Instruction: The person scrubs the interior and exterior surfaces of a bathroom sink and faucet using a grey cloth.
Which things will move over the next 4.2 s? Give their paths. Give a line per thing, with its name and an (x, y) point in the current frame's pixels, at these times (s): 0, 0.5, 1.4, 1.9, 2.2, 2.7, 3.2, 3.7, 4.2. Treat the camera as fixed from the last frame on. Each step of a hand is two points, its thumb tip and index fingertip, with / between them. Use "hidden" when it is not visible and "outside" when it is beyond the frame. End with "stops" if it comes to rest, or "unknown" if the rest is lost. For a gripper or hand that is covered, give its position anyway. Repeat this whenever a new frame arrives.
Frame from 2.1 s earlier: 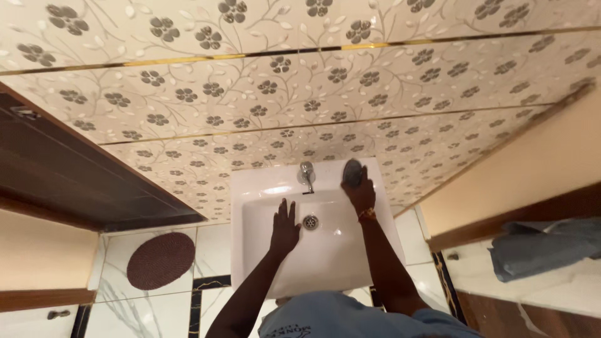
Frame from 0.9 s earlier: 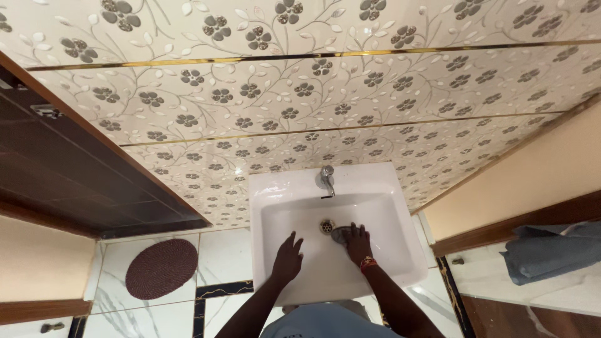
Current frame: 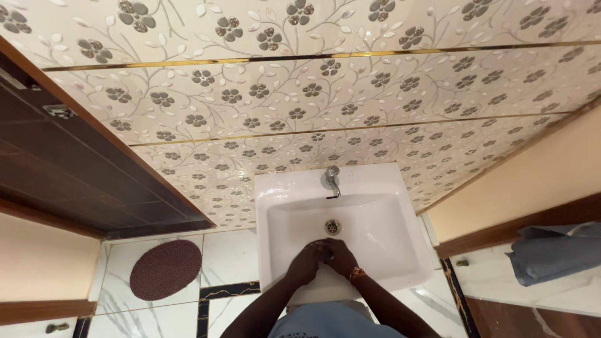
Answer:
grey cloth: (322, 252) (317, 253) (356, 254) (358, 262) (345, 264) (378, 261) (373, 262) (333, 269) (384, 260)
left hand: (318, 263)/(322, 246) (312, 257)/(309, 252) (351, 253)/(350, 249) (351, 257)/(348, 255) (340, 264)/(339, 260) (373, 262)/(373, 253) (369, 263)/(368, 257) (333, 268)/(326, 264) (385, 260)/(383, 259)
right hand: (322, 260)/(319, 241) (313, 259)/(314, 249) (357, 251)/(361, 252) (356, 263)/(359, 261) (346, 266)/(349, 260) (376, 256)/(377, 254) (371, 259)/(373, 256) (334, 272)/(339, 265) (382, 254)/(390, 258)

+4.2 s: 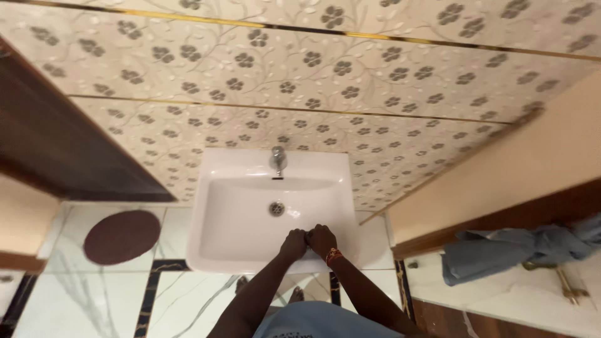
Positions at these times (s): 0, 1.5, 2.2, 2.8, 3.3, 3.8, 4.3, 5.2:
grey cloth: (307, 238) (233, 241) (283, 236) (239, 227) (313, 207) (285, 201) (235, 198) (263, 197)
left hand: (307, 238)/(306, 238) (231, 242)/(233, 235) (281, 238)/(282, 232) (231, 232)/(238, 219) (311, 219)/(316, 206) (286, 211)/(290, 195) (236, 211)/(236, 192) (252, 212)/(261, 202)
right hand: (305, 233)/(314, 238) (231, 237)/(236, 236) (280, 236)/(282, 235) (237, 235)/(238, 220) (315, 214)/(316, 209) (294, 211)/(290, 200) (243, 211)/(240, 198) (264, 221)/(273, 204)

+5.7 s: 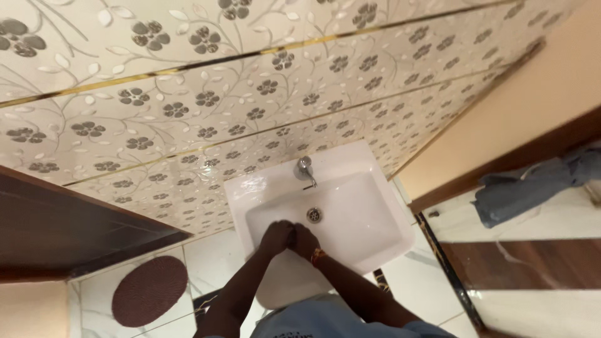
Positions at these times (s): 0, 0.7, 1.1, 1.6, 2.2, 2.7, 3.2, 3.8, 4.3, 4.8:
grey cloth: (292, 235) (294, 225) (284, 232) (281, 220) (287, 226) (281, 219) (275, 217) (266, 214) (265, 214) (275, 207)
left hand: (289, 238)/(293, 231) (293, 232)/(299, 222) (277, 243)/(288, 230) (270, 228)/(277, 223) (258, 213)/(271, 204) (258, 209)/(268, 198) stops
right hand: (286, 243)/(292, 229) (288, 232)/(292, 215) (277, 238)/(286, 226) (273, 223)/(280, 216) (286, 229)/(292, 228) (279, 223)/(287, 219) (274, 222)/(280, 219) (262, 214)/(268, 210) (261, 216)/(267, 210) (265, 213)/(277, 208)

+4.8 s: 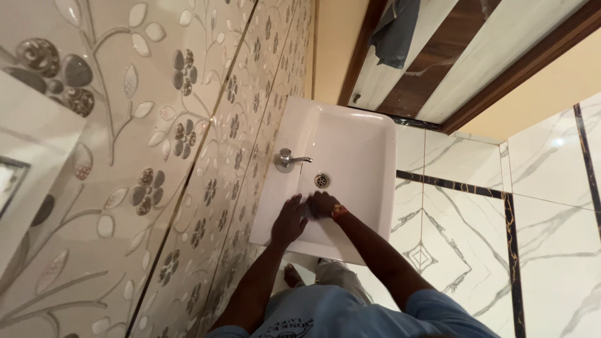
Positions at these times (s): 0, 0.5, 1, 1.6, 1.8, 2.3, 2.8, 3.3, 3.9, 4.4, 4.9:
grey cloth: (310, 207) (308, 202) (308, 206) (311, 207) (307, 213) (309, 206) (311, 210) (311, 223) (313, 219) (314, 181) (322, 143)
right hand: (311, 218)/(311, 206) (309, 205)/(308, 197) (308, 209)/(307, 201) (312, 215)/(312, 202) (313, 218)/(308, 208) (315, 212)/(312, 202) (313, 214)/(308, 204) (316, 233)/(305, 216) (314, 226)/(306, 209) (320, 190)/(313, 174) (326, 149)/(323, 140)

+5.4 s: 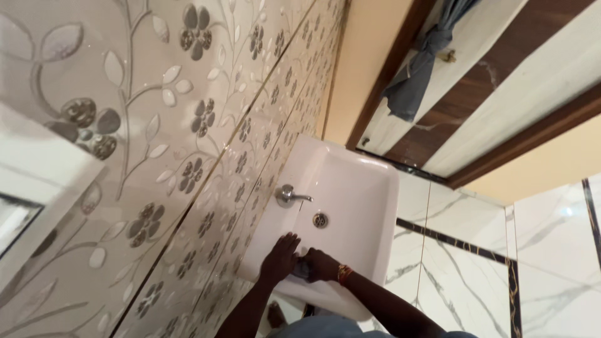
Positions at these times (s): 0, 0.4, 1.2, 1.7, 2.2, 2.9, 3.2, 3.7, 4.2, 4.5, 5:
grey cloth: (301, 269) (302, 270) (263, 236) (263, 232) (270, 214) (267, 215) (264, 221) (268, 222) (271, 211) (273, 215) (288, 219)
left hand: (296, 252)/(297, 237) (290, 254)/(289, 234) (274, 283)/(266, 258) (276, 265)/(269, 245) (273, 262)/(270, 242) stops
right hand: (307, 280)/(298, 262) (306, 287)/(304, 264) (270, 251)/(266, 235) (269, 245)/(264, 227) (274, 227)/(274, 212) (281, 224)/(271, 211) (272, 232)/(266, 220) (271, 235)/(271, 219) (274, 223)/(274, 207) (276, 229)/(276, 212) (289, 233)/(292, 215)

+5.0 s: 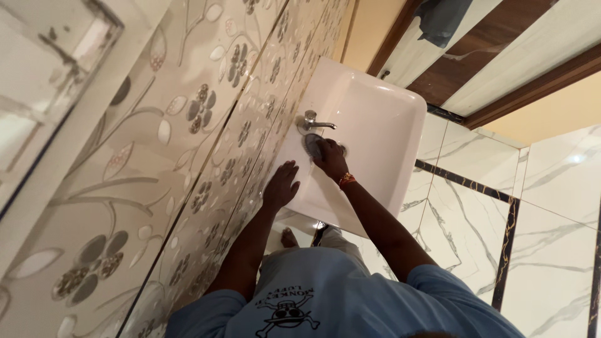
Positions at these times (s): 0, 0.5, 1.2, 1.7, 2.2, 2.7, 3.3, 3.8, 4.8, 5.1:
grey cloth: (314, 146) (330, 117) (319, 105) (316, 103) (327, 99) (337, 72) (330, 78) (326, 100) (343, 83) (349, 60)
left hand: (298, 182)/(296, 166) (300, 181)/(298, 166) (304, 179)/(303, 162) (339, 132)/(322, 118) (338, 109)/(321, 99) (342, 110)/(325, 96) (340, 116)/(324, 98) (337, 117)/(321, 99) (343, 92)/(333, 91) (347, 87)/(330, 86)
right hand: (314, 159)/(318, 141) (327, 130)/(331, 115) (326, 118)/(321, 101) (320, 114)/(317, 97) (334, 110)/(329, 93) (339, 81)/(335, 63) (337, 81)/(327, 70) (332, 107)/(322, 98) (350, 90)/(342, 81) (356, 69)/(351, 60)

